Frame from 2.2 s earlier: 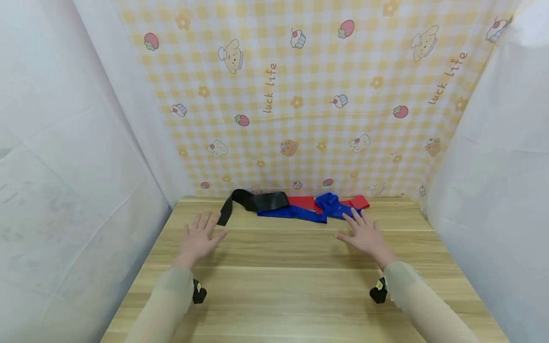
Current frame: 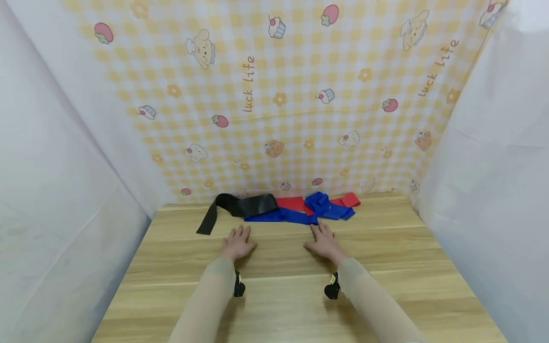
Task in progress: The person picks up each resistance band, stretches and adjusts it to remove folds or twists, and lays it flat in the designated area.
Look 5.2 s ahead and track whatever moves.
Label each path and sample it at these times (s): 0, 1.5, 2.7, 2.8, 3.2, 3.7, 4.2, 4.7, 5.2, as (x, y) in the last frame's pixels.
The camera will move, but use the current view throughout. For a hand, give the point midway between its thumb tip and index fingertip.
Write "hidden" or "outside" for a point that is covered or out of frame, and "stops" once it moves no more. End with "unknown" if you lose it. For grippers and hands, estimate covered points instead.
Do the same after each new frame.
blue resistance band: (281, 215) (281, 214) (278, 238) (277, 250) (276, 257) stops
left hand: (249, 235) (250, 226) (229, 238) (228, 246) (226, 262) (223, 264) (226, 260) (225, 262) (220, 262)
right hand: (305, 235) (308, 231) (318, 241) (318, 247) (319, 256) (316, 254) stops

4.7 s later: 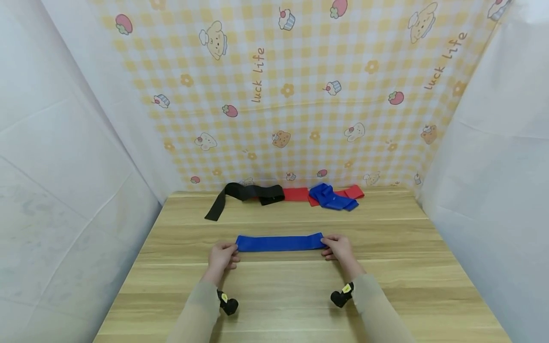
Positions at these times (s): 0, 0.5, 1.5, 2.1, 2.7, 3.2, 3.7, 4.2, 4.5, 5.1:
blue resistance band: (280, 244) (278, 244) (277, 245) (277, 239) (275, 243) (278, 245) (279, 250) (276, 247) (272, 244) (260, 244)
left hand: (232, 248) (228, 248) (231, 246) (230, 240) (225, 244) (230, 245) (232, 251) (232, 257) (236, 268) (235, 283)
right hand: (320, 241) (319, 241) (317, 243) (319, 238) (320, 241) (321, 240) (322, 238) (315, 225) (306, 213) (283, 203)

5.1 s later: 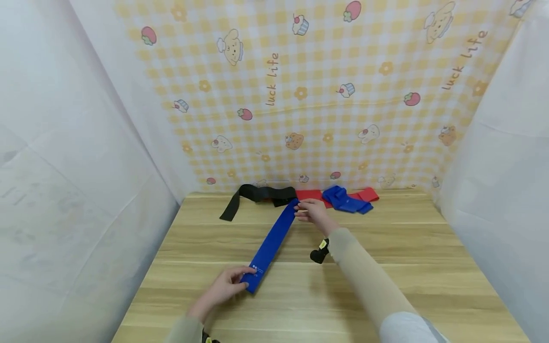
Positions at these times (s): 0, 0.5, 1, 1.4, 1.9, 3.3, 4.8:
blue resistance band: (273, 244) (266, 246) (254, 247) (246, 247) (242, 247) (240, 244) (238, 246)
left hand: (249, 282) (251, 287) (244, 291) (238, 291) (234, 291) (230, 288) (229, 285)
right hand: (296, 204) (282, 202) (268, 203) (258, 205) (253, 207) (245, 211) (245, 220)

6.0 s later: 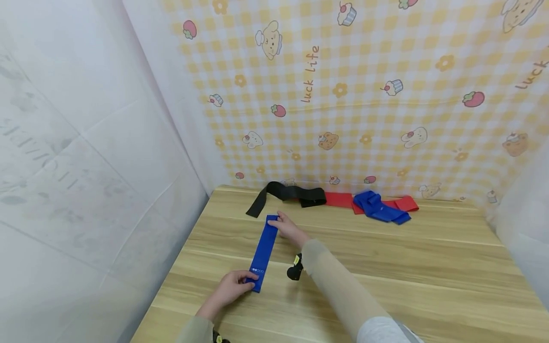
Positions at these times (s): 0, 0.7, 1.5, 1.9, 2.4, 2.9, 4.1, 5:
black resistance band: (311, 196) (311, 196) (311, 196) (311, 196) (311, 196) (311, 196) (307, 200) (308, 212)
left hand: (253, 285) (254, 287) (251, 296) (261, 264) (278, 230) (287, 221) (296, 223) (310, 239)
right hand: (270, 217) (272, 217) (303, 218) (318, 213) (319, 213) (316, 211) (314, 206) (320, 222)

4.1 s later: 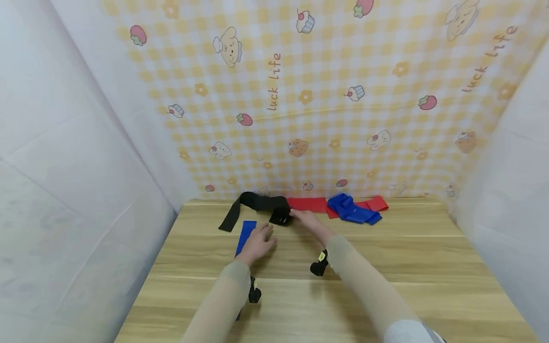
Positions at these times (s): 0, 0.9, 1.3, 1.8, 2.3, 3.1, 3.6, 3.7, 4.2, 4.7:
black resistance band: (280, 209) (282, 221) (283, 224) (282, 227) (286, 225) (305, 230) (314, 231) (315, 232) (319, 234) (318, 235)
left hand: (271, 233) (286, 249) (291, 250) stops
right hand: (288, 214) (295, 230) (292, 231) (286, 229) (292, 228) (320, 224) (345, 226) (347, 227) (349, 233) (348, 234)

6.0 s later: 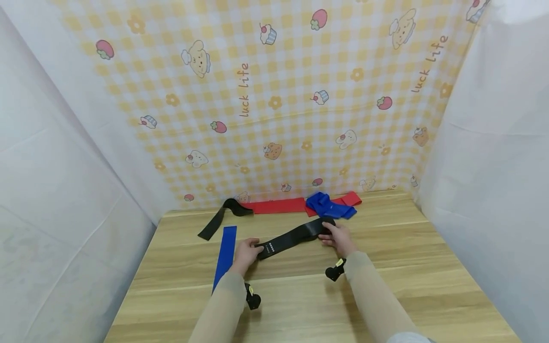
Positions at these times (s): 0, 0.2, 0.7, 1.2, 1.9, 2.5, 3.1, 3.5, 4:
black resistance band: (294, 236) (294, 236) (293, 236) (292, 243) (292, 252) (293, 256) (293, 260) stops
left hand: (257, 245) (257, 245) (257, 245) (253, 246) (251, 256) (250, 261) (250, 264) (251, 265) (254, 272)
right hand: (325, 224) (328, 221) (330, 223) (329, 230) (331, 242) (335, 247) (331, 249) (329, 246) (327, 243)

